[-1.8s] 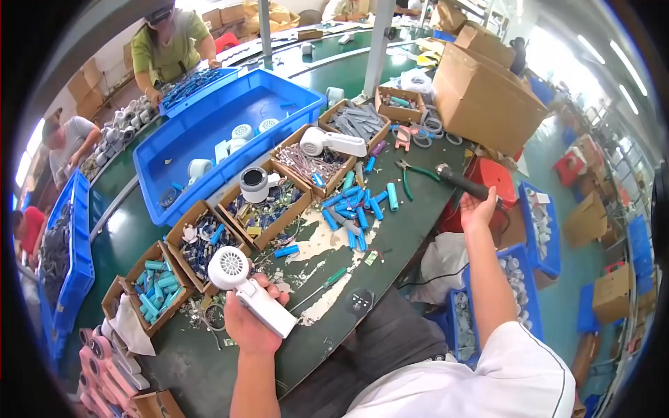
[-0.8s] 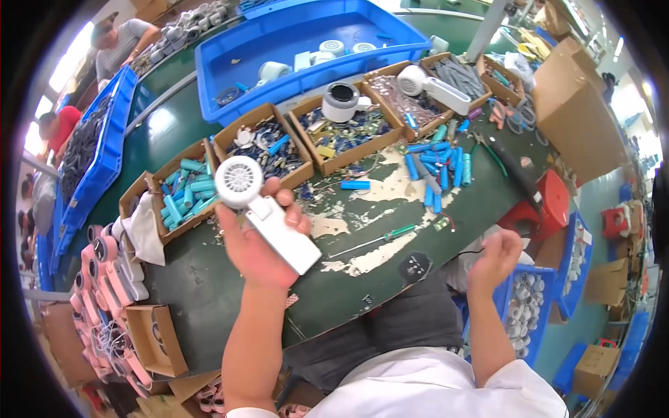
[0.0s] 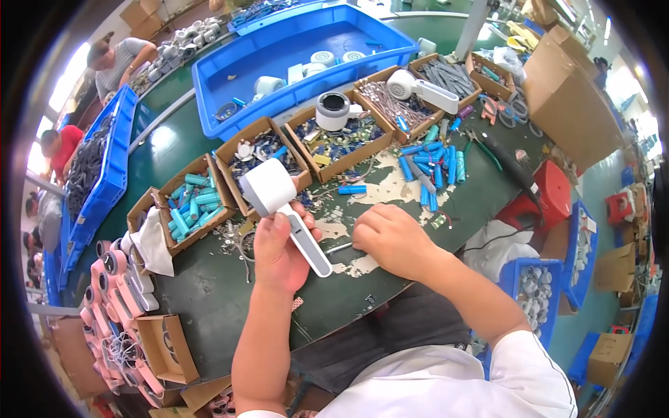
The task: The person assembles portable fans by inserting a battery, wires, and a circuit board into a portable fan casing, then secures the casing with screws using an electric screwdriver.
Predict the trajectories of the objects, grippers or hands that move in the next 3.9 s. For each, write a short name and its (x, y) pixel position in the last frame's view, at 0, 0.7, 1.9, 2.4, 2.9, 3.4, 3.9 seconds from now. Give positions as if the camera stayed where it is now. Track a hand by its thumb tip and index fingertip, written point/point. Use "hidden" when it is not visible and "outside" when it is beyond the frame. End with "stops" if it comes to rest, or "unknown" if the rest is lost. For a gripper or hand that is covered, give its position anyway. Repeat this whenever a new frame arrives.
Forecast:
white portable fan: (286, 214) (318, 222) (308, 217) (323, 225) (283, 214) (284, 211) (285, 206)
green-handled screwdriver: (352, 245) (346, 230) hidden hidden hidden hidden hidden
gray plastic strip: (311, 252) (331, 261) hidden hidden hidden (353, 217) hidden
gray plastic strip: hidden hidden (337, 251) (343, 263) (386, 244) (387, 234) hidden
white fan handle cover: (317, 248) (326, 260) (330, 254) (333, 266) (303, 242) (302, 232) (307, 226)
left hand: (276, 213)/(292, 182) (310, 223)/(327, 207) (303, 222)/(312, 197) (316, 236)/(329, 210) (284, 209)/(284, 192) (239, 217)/(270, 182) (227, 228)/(271, 179)
right hand: (363, 246)/(362, 238) (342, 241)/(364, 235) (357, 217)/(392, 224) (343, 240)/(378, 241) (380, 221)/(419, 224) (370, 217)/(396, 204) (322, 256)/(332, 207)

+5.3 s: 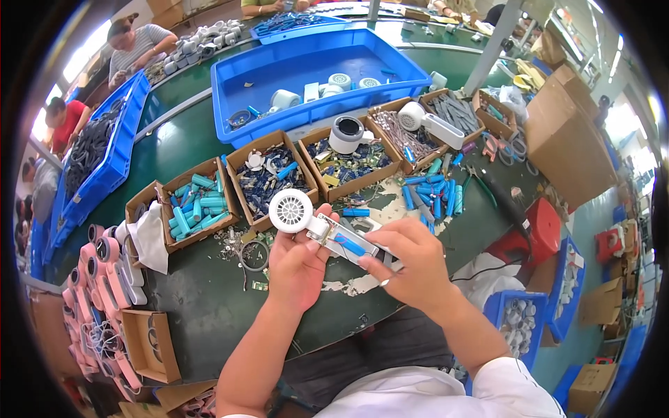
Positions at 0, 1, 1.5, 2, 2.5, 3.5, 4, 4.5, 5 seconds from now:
white portable fan: (319, 227) (317, 227) (309, 225) (304, 226) (299, 217) (315, 228) (312, 224) (309, 222) (305, 224)
green-handled screwdriver: (391, 278) (349, 276) (328, 274) (329, 278) (345, 273) hidden hidden hidden hidden
blue cylindrical battery: (350, 246) hidden hidden hidden hidden (351, 239) (345, 234) (344, 231) (340, 228)
left hand: (314, 244)/(305, 205) (333, 251)/(308, 212) (325, 241)/(298, 214) (318, 240)/(295, 216) (318, 240)/(297, 211) (323, 246)/(301, 207) (326, 243)/(298, 205) (326, 243)/(294, 205) (323, 244)/(289, 206)
right hand: (367, 261)/(373, 237) (344, 251)/(342, 239) (339, 249)/(332, 233) (333, 244)/(324, 232) (331, 229)/(325, 221) (435, 205)/(435, 187) (461, 166)/(459, 161) (345, 260)/(341, 252) (340, 249)/(335, 242)

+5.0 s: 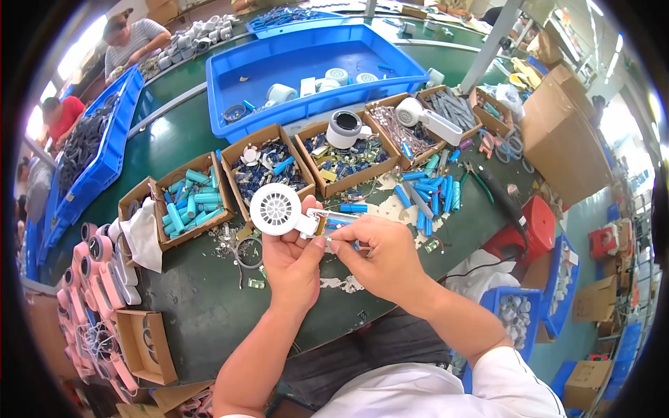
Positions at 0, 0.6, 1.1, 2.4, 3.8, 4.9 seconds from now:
white portable fan: (303, 219) (303, 222) (298, 230) (301, 241) (306, 231) (311, 239)
blue cylindrical battery: (339, 224) (333, 222) (332, 219) hidden hidden (358, 252)
left hand: (322, 240)/(287, 201) (324, 240)/(287, 203) (320, 241)/(286, 207) (321, 245)/(279, 203) (316, 247)/(292, 204) (308, 251)/(298, 215)
right hand: (339, 245)/(335, 237) (337, 236)/(343, 239) (333, 239)/(335, 239) (331, 239)/(335, 240) (331, 240)/(344, 236) (342, 254)/(346, 224)

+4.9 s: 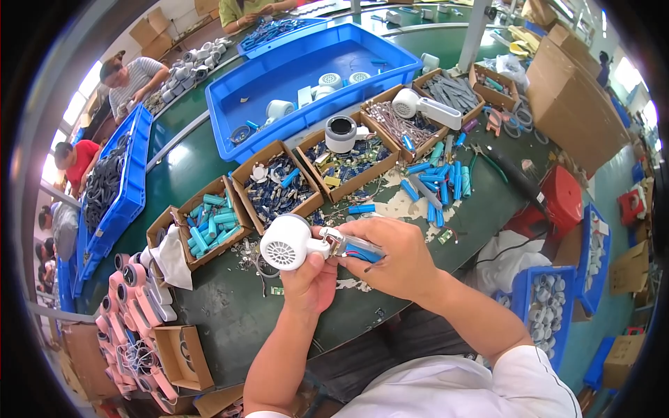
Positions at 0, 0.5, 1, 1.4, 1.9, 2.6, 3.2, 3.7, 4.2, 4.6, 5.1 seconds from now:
white portable fan: (317, 246) (321, 245) (319, 250) (316, 261) (317, 298) (327, 310) (325, 310) (324, 304) (313, 236) (319, 235) (298, 238)
green-handled screwdriver: (371, 266) (373, 273) (374, 279) (375, 284) (397, 318) (410, 323) (409, 323) (408, 320) (376, 292) (355, 273) hidden
blue cylindrical battery: (363, 253) (366, 259) (367, 262) (363, 265) hidden hidden hidden hidden (354, 244) (347, 249) (378, 242)
left hand: (315, 258)/(304, 224) (322, 254)/(308, 221) (327, 258)/(305, 218) (333, 275)/(299, 216) (347, 313)/(309, 265) (336, 313)/(329, 281) (340, 317)/(324, 279) (353, 312)/(323, 268) (320, 240)/(301, 221) (327, 240)/(309, 222) (297, 240)/(288, 219)
right hand: (348, 257)/(346, 229) (351, 265)/(352, 238) (351, 272)/(353, 241) (347, 272)/(349, 248) (353, 294)/(361, 280) (366, 306)/(364, 289) (364, 303)/(362, 288) (361, 296)/(365, 281) (360, 263)/(365, 230) (351, 254)/(353, 235) (370, 259)/(371, 240)

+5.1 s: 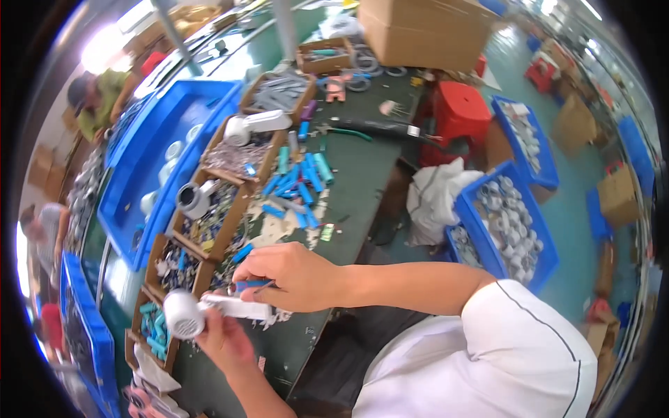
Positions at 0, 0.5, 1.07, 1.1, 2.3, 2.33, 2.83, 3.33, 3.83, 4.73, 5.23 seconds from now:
white portable fan: (211, 307) (197, 308) (200, 313) (198, 314) (211, 304) (211, 304) (215, 304) stops
green-handled screwdriver: hidden hidden hidden hidden (274, 315) (274, 315) hidden hidden hidden hidden (264, 302)
blue cylindrical battery: (252, 284) (233, 313) (242, 316) (242, 319) (238, 297) (238, 296) (243, 293) (247, 294) stops
left hand: (210, 310)/(196, 296) (191, 312)/(184, 296) (196, 317)/(185, 306) (196, 318)/(185, 306) (221, 299)/(204, 298) (220, 299)/(204, 298) (222, 303)/(203, 299) (224, 302)/(205, 297) stops
right hand: (252, 303)/(247, 286) (360, 211)/(361, 213) (317, 312)/(309, 301) (294, 309)/(286, 296) (253, 298)/(244, 293) (253, 297)/(245, 292) (250, 295)/(240, 276) (254, 309)/(238, 277) (255, 306)/(235, 280) (263, 305)/(247, 287) (252, 304)/(235, 279)

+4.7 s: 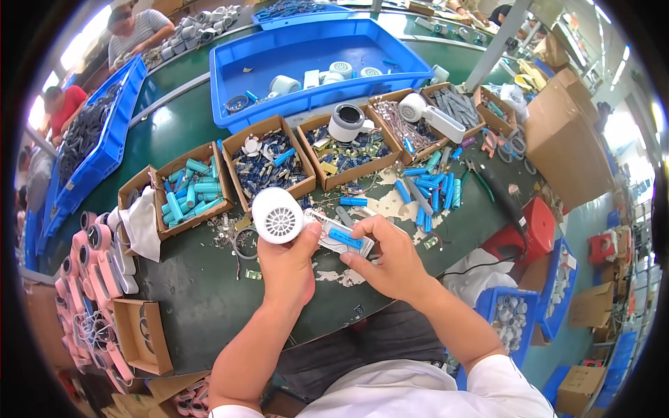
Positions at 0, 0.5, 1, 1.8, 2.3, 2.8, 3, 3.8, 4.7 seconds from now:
white portable fan: (307, 224) (307, 224) (283, 218) (289, 216) (296, 220) (290, 225) (291, 232) (287, 245) (289, 232)
green-handled screwdriver: hidden (361, 257) (383, 235) (348, 284) (344, 264) hidden hidden hidden (414, 231)
white fan handle cover: hidden hidden (375, 225) (329, 240) (330, 232) (325, 233) (322, 243) (310, 257) (312, 254)
blue cylindrical battery: (346, 238) (347, 239) (317, 221) (330, 221) (332, 221) (335, 220) (331, 230) hidden hidden
left hand: (316, 226)/(296, 208) (312, 226)/(295, 206) (286, 214)/(267, 197) (290, 217)/(278, 201) (303, 224)/(283, 203) (293, 227)/(273, 202) (279, 237)/(273, 207) (280, 246)/(298, 201) (300, 233)/(298, 214)
right hand: (348, 259)/(356, 234) (343, 251)/(352, 218) (381, 245)/(389, 222) (346, 257)/(346, 231) (341, 251)/(343, 218) (343, 257)/(369, 199) (348, 257)/(352, 224) (336, 269)/(332, 256) (517, 232)/(513, 237)

